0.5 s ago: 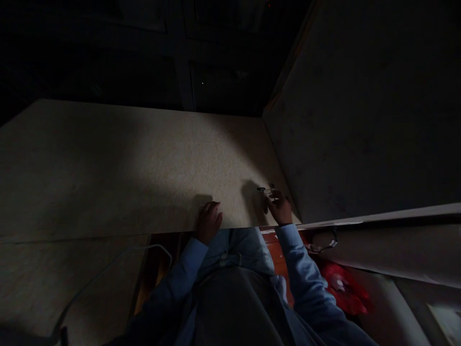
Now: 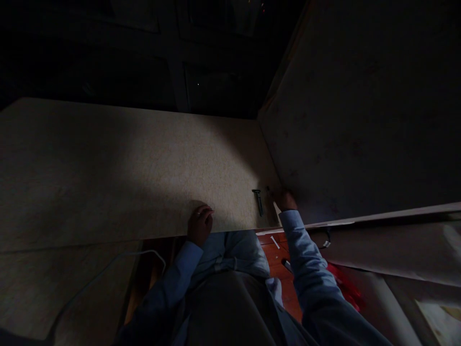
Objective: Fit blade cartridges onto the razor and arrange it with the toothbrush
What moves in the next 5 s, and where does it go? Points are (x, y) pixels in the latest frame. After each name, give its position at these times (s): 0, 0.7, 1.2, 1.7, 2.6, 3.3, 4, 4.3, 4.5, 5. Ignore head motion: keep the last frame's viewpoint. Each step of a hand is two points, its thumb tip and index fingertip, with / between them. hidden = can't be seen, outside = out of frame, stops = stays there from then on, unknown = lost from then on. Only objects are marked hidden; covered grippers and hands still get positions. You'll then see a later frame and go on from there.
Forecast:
right hand: (270, 194)/(274, 194) (269, 198)/(269, 195) (218, 215)/(213, 213) (219, 213)/(214, 213) (219, 214)/(214, 214) (218, 214)/(214, 214) (219, 214)/(214, 213) (219, 215)/(214, 214) (223, 216)/(218, 216) (257, 198)/(258, 195)

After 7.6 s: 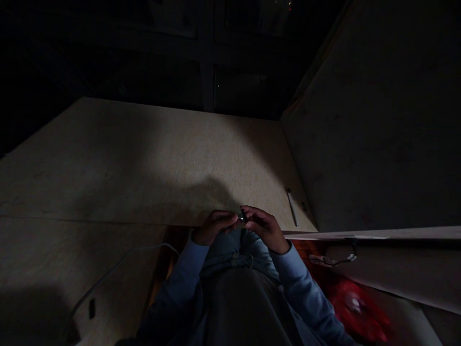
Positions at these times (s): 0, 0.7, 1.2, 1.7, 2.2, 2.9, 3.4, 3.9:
razor handle: (232, 224) (231, 219) (220, 211) (223, 212) (236, 217) (238, 224) stops
dark razor blade cartridge: (244, 215) (248, 215) (254, 209) (254, 209) (249, 214) (249, 221) stops
left hand: (238, 215)/(234, 228) (237, 213)/(238, 220) (229, 203)/(228, 200) (229, 203)/(229, 202) (239, 215)/(244, 213) (240, 223)/(248, 220) stops
right hand: (244, 226)/(240, 209) (248, 227)/(246, 210) (253, 219)/(254, 205) (254, 218)/(255, 204) (248, 225)/(247, 209) (248, 232)/(245, 216) stops

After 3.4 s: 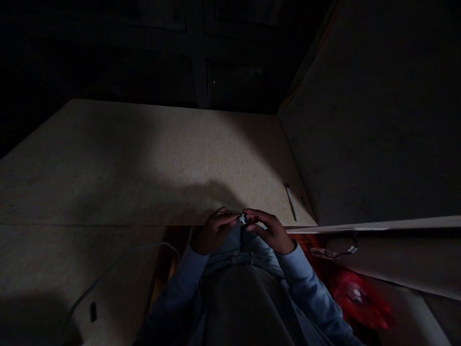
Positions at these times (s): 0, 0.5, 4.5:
razor handle: (235, 222) (235, 223) (215, 196)
dark razor blade cartridge: (246, 218) (245, 220) (219, 186)
left hand: (236, 222)/(244, 216) (236, 223)/(244, 217) (212, 192)/(213, 195)
right hand: (246, 228)/(242, 212) (246, 228)/(240, 213) (294, 192)/(290, 190)

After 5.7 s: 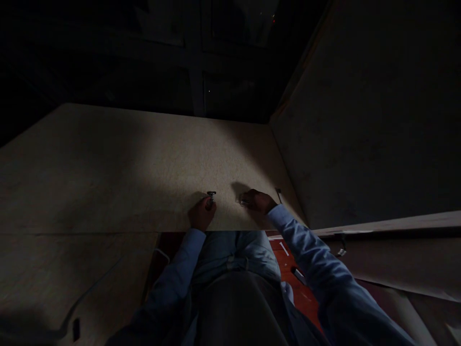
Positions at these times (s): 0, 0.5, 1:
clear plastic cartridge holder: (243, 201) (229, 200) (229, 200)
right hand: (245, 206)/(242, 199) (245, 202)/(241, 193) (282, 210)/(278, 209)

